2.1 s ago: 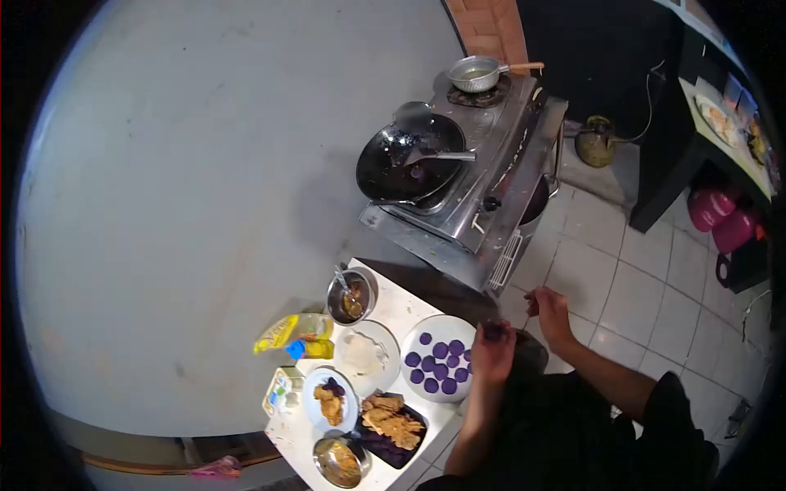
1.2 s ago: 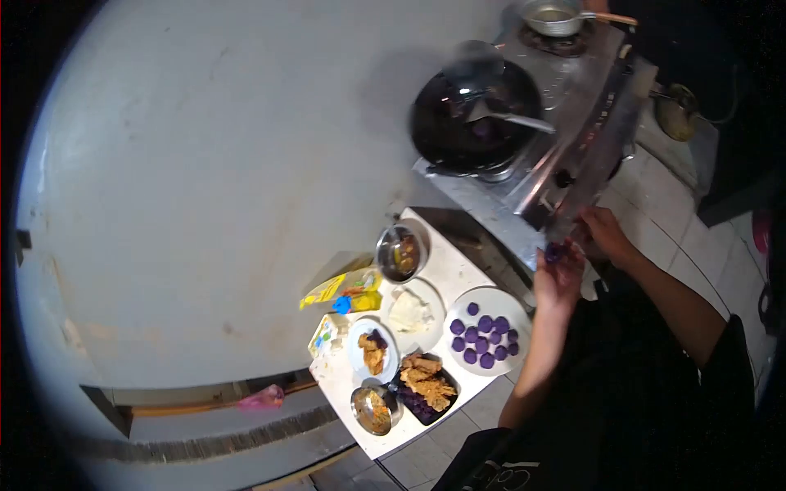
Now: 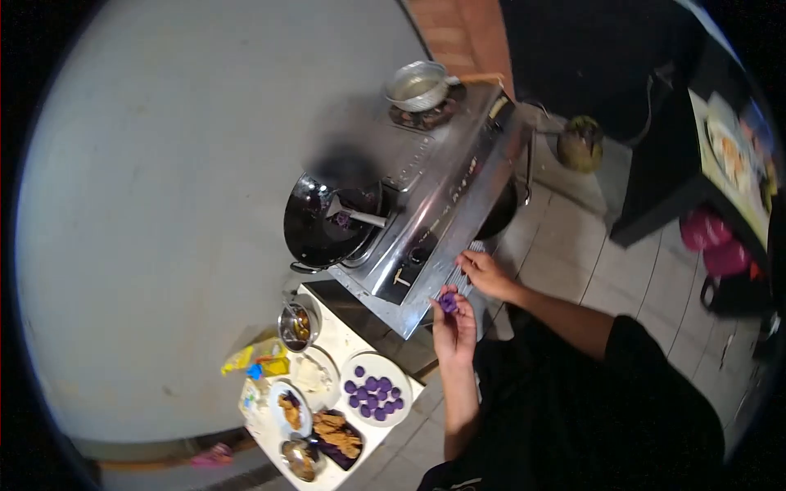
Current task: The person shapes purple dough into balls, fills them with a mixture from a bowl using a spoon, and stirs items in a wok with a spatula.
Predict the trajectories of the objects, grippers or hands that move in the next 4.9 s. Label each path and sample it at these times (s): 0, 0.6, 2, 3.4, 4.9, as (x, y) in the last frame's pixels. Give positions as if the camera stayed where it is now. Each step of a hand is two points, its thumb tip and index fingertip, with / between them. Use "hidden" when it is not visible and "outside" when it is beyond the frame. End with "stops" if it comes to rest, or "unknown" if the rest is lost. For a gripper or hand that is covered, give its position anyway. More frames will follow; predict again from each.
purple dough ball: (448, 302) (398, 321) (294, 411) (299, 430) (339, 416)
left hand: (430, 302)/(443, 288) (372, 320)/(386, 307) (284, 409)/(293, 391) (293, 427)/(296, 417) (328, 410)/(331, 408)
right hand: (457, 259)/(462, 267) (439, 289)/(446, 294) (312, 431)/(288, 412) (311, 443)/(294, 432) (321, 413)/(324, 406)

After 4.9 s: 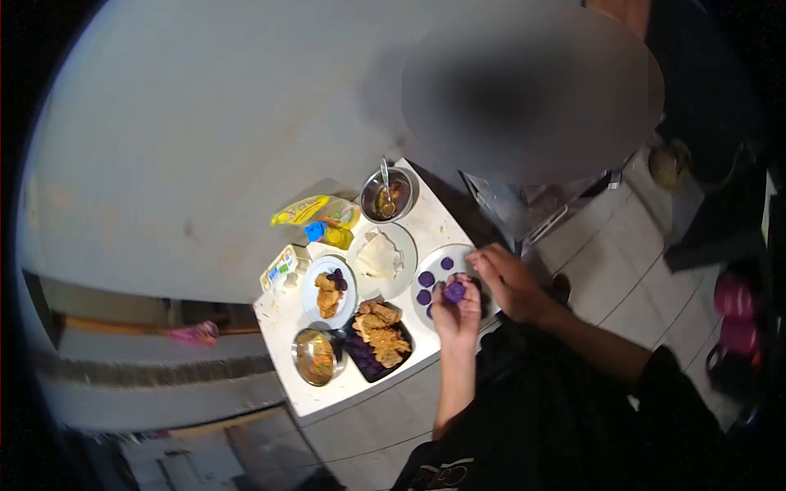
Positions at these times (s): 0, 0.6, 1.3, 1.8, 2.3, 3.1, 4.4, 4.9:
purple dough ball: (454, 291) (476, 283) (481, 247) (455, 217) (432, 233) (421, 273) (418, 279) (405, 269)
left hand: (441, 281)/(450, 278) (470, 271)/(482, 260) (464, 236)/(479, 232) (438, 212)/(451, 203) (411, 233)/(432, 206) (419, 271)/(425, 250) (417, 273)/(422, 265) (407, 263)/(412, 259)
right hand: (483, 262)/(473, 260) (470, 248)/(465, 233) (488, 226)/(486, 204) (503, 208)/(499, 191) (462, 270)/(442, 229) (449, 288)/(428, 253) (392, 170)/(396, 162) (377, 175)/(377, 170)

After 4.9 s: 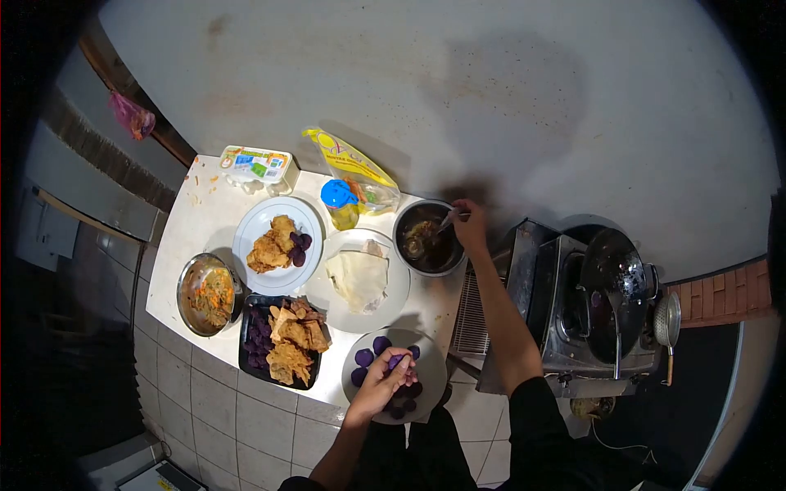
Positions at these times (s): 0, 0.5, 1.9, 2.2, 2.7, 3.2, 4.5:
purple dough ball: (397, 362) (401, 365) (404, 365) (400, 350) (396, 351) (408, 319) (436, 253)
small metal ladle spoon: (440, 228) (435, 237) (450, 243) (456, 239) (475, 239) (500, 274) (501, 253)
left hand: (406, 361)/(411, 357) (411, 366)/(417, 359) (397, 354)/(412, 351) (401, 346)/(408, 333) (390, 347)/(399, 332) (393, 310)/(413, 300) (436, 254)/(438, 244)
right hand: (450, 212)/(455, 207) (441, 243)/(439, 235) (467, 257)/(466, 247) (472, 255)/(471, 246) (504, 254)/(492, 249) (542, 286)/(525, 279) (525, 271)/(517, 259)

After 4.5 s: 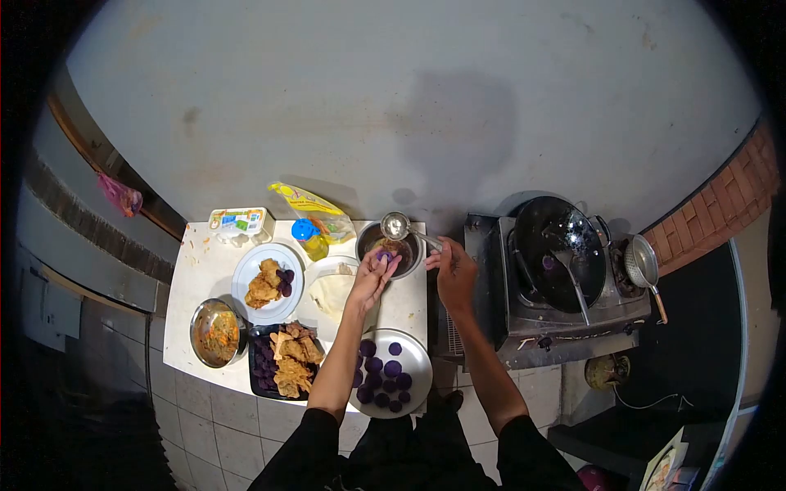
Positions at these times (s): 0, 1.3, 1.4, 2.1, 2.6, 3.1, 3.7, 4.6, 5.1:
purple dough ball: (386, 257) (387, 244) (387, 244) (385, 243) (381, 241) (361, 261) (385, 282) (463, 349) (468, 364)
small metal ladle spoon: (411, 233) (404, 227) (404, 226) (400, 232) (402, 226) (404, 253) (400, 261) (406, 273) (406, 273)
left hand: (384, 257)/(386, 249) (380, 244)/(381, 239) (380, 244)/(381, 239) (379, 243)/(379, 237) (377, 245)/(376, 239) (358, 265)/(355, 253) (380, 287)/(382, 270) (442, 342)/(453, 323) (450, 358)/(459, 337)
right hand: (444, 245)/(438, 239) (429, 245)/(425, 236) (429, 246)/(426, 237) (423, 248)/(419, 240) (432, 242)/(427, 237) (419, 253)/(415, 253) (417, 293)/(416, 277) (463, 368)/(478, 346) (469, 387)/(489, 367)

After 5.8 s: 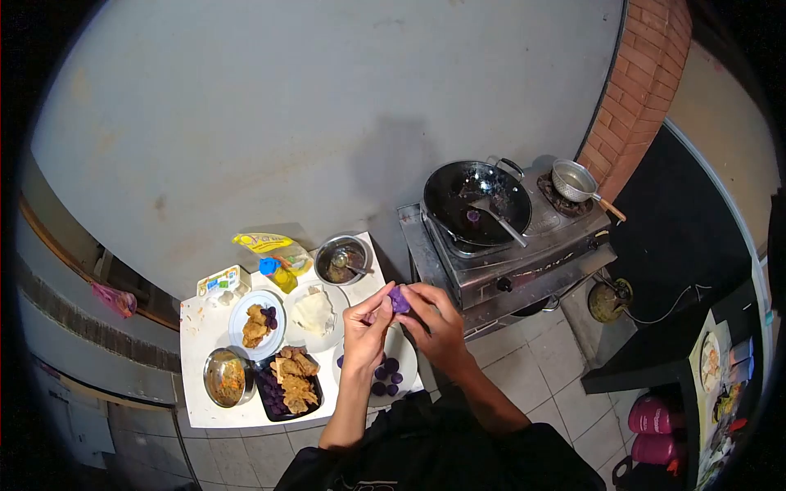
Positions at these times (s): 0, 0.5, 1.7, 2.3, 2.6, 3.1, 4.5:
purple dough ball: (399, 301) (401, 312) (387, 317) (392, 324) (386, 327) (396, 332) (477, 303)
left hand: (388, 301)/(391, 283) (387, 308)/(396, 300) (380, 325)/(384, 305) (379, 328)/(386, 313) (379, 331)/(382, 311) (387, 333)/(393, 318) (471, 302)/(464, 286)
right hand: (398, 320)/(402, 290) (402, 326)/(403, 298) (395, 349)/(388, 322) (397, 352)/(390, 321) (403, 357)/(400, 315) (402, 345)/(401, 317) (483, 304)/(482, 291)

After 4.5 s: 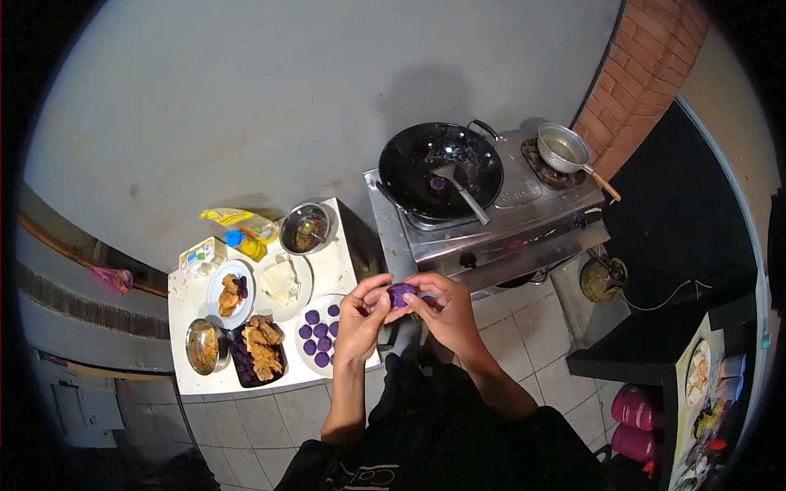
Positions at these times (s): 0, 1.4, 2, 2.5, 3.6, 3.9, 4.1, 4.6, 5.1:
purple dough ball: (400, 295) (395, 281) (415, 294) (422, 303) (405, 297) (398, 304) (404, 308) (394, 322) (392, 324)
left hand: (391, 294)/(389, 274) (396, 290)/(392, 274) (401, 290)/(405, 279) (415, 303)/(420, 292) (398, 299)/(398, 280) (389, 303)/(396, 285) (390, 307)/(402, 289) (387, 318)/(396, 302) (399, 323)/(403, 309)
right hand: (406, 297)/(407, 281) (405, 315)/(403, 274) (422, 318)/(421, 279) (429, 312)/(430, 297) (424, 334)/(436, 289) (447, 322)/(454, 284) (414, 344)/(411, 300) (413, 330)/(408, 297) (417, 329)/(415, 297)

